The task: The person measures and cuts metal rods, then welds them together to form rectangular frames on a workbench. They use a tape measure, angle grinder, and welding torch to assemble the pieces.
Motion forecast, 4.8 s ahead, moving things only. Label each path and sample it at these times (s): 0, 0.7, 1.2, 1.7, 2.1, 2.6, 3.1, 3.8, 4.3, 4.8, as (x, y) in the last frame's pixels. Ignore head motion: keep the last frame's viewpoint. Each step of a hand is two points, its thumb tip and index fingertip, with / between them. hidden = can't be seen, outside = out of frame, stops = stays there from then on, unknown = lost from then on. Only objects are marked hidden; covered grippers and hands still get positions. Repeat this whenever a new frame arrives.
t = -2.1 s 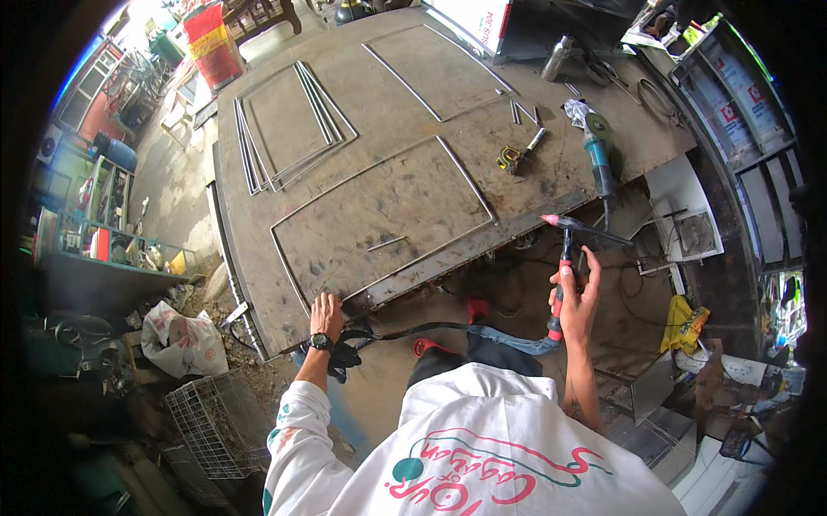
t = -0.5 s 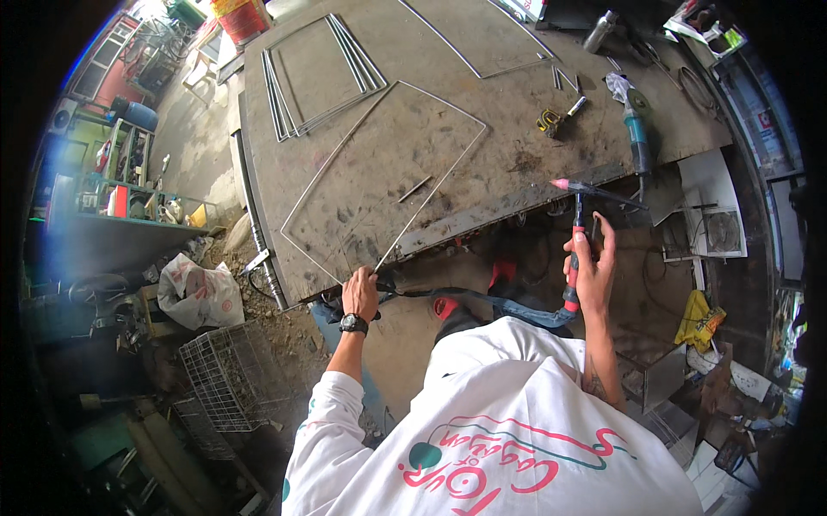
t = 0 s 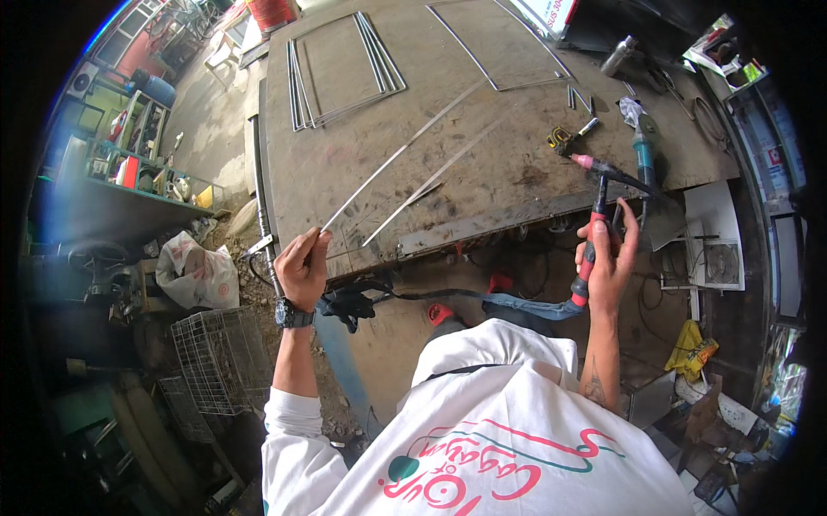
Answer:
rectangular metal rod frame: (420, 165) (484, 209) (490, 196) stops
red and black welding torch: (598, 215) (603, 221) (574, 209) (532, 210) stops
left hand: (326, 235)/(320, 231) (364, 235)/(361, 235) (369, 211)/(364, 210) stops
right hand: (598, 223)/(614, 200) (604, 227)/(622, 200) (578, 216)/(591, 181) (533, 219)/(541, 184) stops

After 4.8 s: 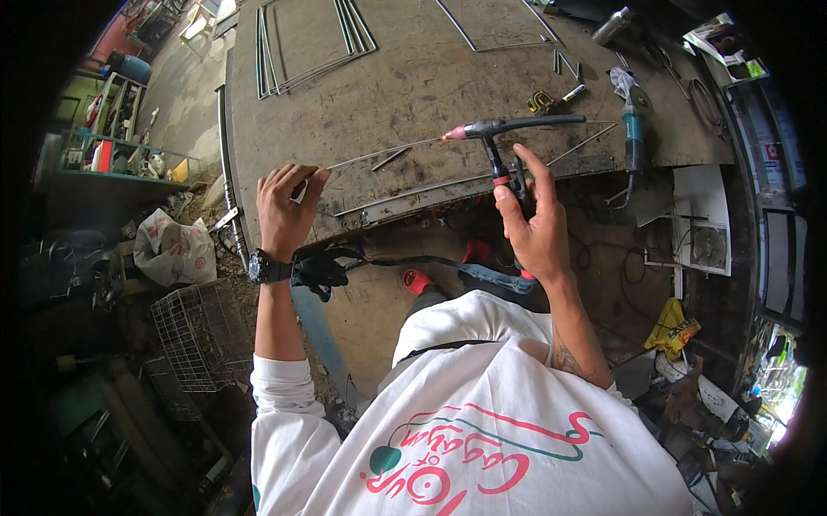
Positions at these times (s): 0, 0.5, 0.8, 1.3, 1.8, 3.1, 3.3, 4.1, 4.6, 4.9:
rectangular metal rod frame: (459, 157) (457, 158) (459, 158) (457, 169) (472, 207) (405, 155) (433, 169) (430, 150) stops
red and black welding torch: (501, 181) (504, 180) (504, 183) (526, 187) (562, 213) (572, 189) (566, 179) (508, 147) (501, 144) (498, 144)
left hand: (326, 173)/(319, 175) (323, 175)/(316, 178) (325, 174)/(318, 178) (327, 192)/(317, 196) (349, 262)/(335, 267) (308, 263)/(309, 266) (336, 278)/(337, 279) (373, 249)/(371, 249) (366, 249)/(366, 249) (366, 246)/(365, 246)
right hand: (499, 192)/(515, 151) (502, 191)/(521, 150) (502, 195)/(519, 155) (524, 200)/(541, 161) (561, 222)/(578, 184) (572, 195)/(591, 165) (566, 185)/(585, 151) (511, 151)/(514, 115) (503, 151)/(502, 115) (501, 152)/(501, 110)

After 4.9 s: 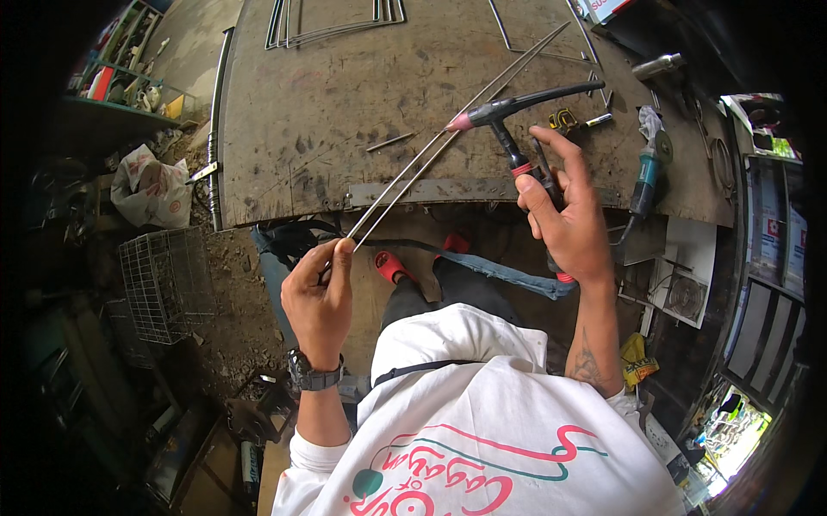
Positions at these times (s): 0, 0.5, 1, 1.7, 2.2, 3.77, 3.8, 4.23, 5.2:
rectangular metal rod frame: (443, 146) (442, 146) (442, 146) (421, 138) (451, 83) (419, 114) (425, 115) (442, 45) outside
red and black welding torch: (521, 169) (518, 168) (523, 166) (568, 162) (615, 183) (640, 144) stops
left hand: (345, 245)/(344, 243) (341, 242)/(341, 241) (343, 241)/(341, 239) (302, 225)/(305, 225) (315, 202)/(310, 202) (254, 118)/(217, 131) (249, 114)/(211, 130) (180, 72)/(141, 116) (223, 4)/(164, 36)
right hand: (522, 179)/(534, 130) (519, 181)/(530, 132) (521, 181)/(535, 135) (571, 165)/(569, 148) (627, 174)/(616, 169) (568, 73)/(595, 75) (575, 70)/(603, 72) (649, 38)/(679, 58) (690, 45)/(704, 67)

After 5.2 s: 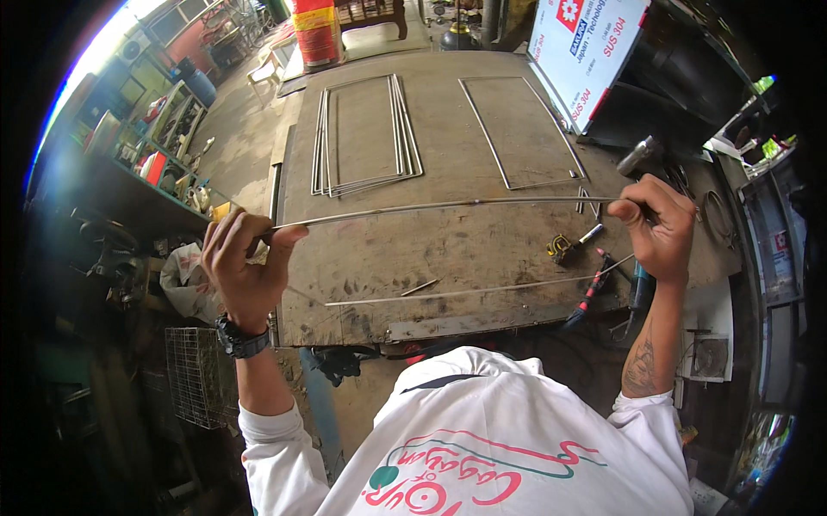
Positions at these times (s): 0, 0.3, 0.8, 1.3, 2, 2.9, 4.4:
rectangular metal rod frame: (463, 246) (459, 240) (453, 221) (441, 212) (439, 268) (434, 267) (423, 269)
left hand: (310, 225)/(270, 235) (302, 213)/(258, 226) (313, 205)/(273, 217) (329, 230)/(322, 227) (366, 331)/(365, 326) (340, 329)/(346, 326) (370, 344)/(363, 330)
right hand: (607, 200)/(625, 206) (601, 188)/(618, 196) (590, 181)/(606, 191) (529, 205)/(540, 206) (519, 309)/(519, 305) (504, 329)/(506, 308) (557, 275)/(571, 259)

